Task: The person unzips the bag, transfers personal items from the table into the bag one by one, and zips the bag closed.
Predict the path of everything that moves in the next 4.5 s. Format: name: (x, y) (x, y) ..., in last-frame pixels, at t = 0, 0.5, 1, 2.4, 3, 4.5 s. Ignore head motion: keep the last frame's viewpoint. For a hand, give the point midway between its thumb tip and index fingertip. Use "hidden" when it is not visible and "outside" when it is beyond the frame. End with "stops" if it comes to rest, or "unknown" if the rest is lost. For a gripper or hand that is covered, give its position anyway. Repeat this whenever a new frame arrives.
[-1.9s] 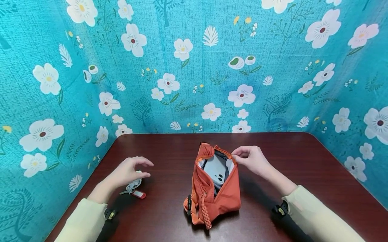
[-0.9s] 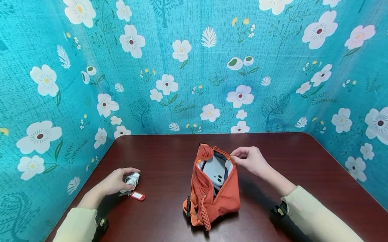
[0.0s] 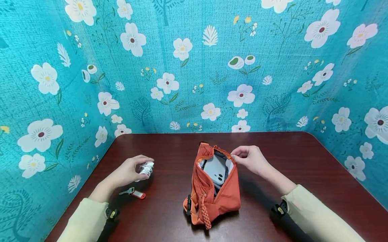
coiled white charging cable: (146, 169) (163, 166) (180, 159) (217, 160) (219, 168) (221, 169)
left hand: (154, 169) (172, 167) (186, 160) (223, 160) (226, 169) (226, 166)

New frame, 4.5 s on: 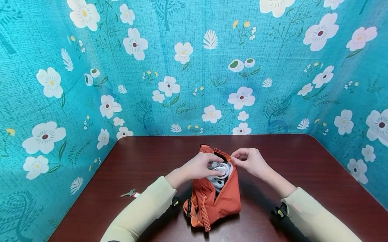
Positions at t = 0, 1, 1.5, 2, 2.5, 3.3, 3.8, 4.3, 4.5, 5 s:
key with red tag: (132, 194) (132, 194) (132, 194) (132, 194) (136, 193) (138, 194) (140, 193) (146, 186) (152, 183) (170, 177)
left hand: (227, 168) (171, 170) (147, 179) (138, 191) (138, 195) (139, 194) (140, 191) (149, 182) (155, 179) (174, 172)

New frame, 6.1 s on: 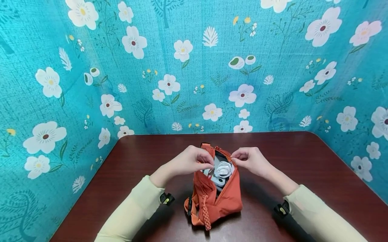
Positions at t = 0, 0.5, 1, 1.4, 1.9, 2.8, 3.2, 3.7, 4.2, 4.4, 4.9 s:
key with red tag: (209, 173) (216, 177) (219, 181) (219, 184) (221, 183) (223, 188) stops
left hand: (216, 168) (226, 172) (223, 178) (225, 182) (225, 182) (215, 147) (215, 150) (213, 153) (211, 150) (210, 147) (211, 144)

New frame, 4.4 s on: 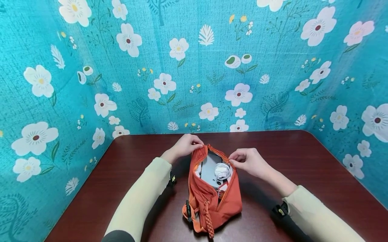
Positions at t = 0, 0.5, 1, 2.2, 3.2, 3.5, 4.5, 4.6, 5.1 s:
right hand: (233, 162) (229, 158) (221, 144) (214, 145) (214, 145) (215, 150) (221, 165) (222, 166) (227, 181)

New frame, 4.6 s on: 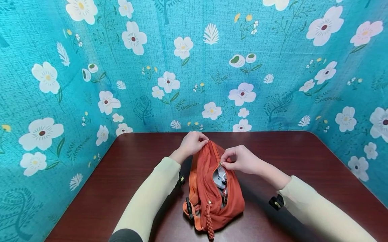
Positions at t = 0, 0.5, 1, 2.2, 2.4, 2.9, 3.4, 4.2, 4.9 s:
left hand: (212, 141) (210, 142) (208, 144) (205, 146) (205, 146) (205, 147) (205, 147) (206, 169) (210, 198)
right hand: (225, 166) (230, 180) (236, 198) (232, 208) (230, 214) (228, 212) (228, 205) (224, 158) (215, 147)

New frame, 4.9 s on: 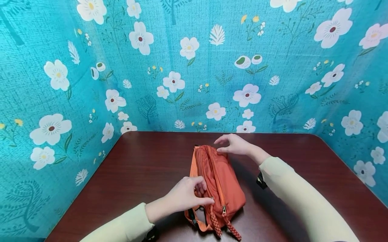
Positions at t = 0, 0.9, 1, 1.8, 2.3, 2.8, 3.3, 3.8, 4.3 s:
left hand: (213, 198) (215, 204) (214, 204) (217, 202) (212, 200) (205, 194) (199, 183) (203, 188) unknown
right hand: (219, 148) (217, 151) (217, 152) (213, 153) (218, 152) (229, 154) (240, 159) (242, 160) unknown

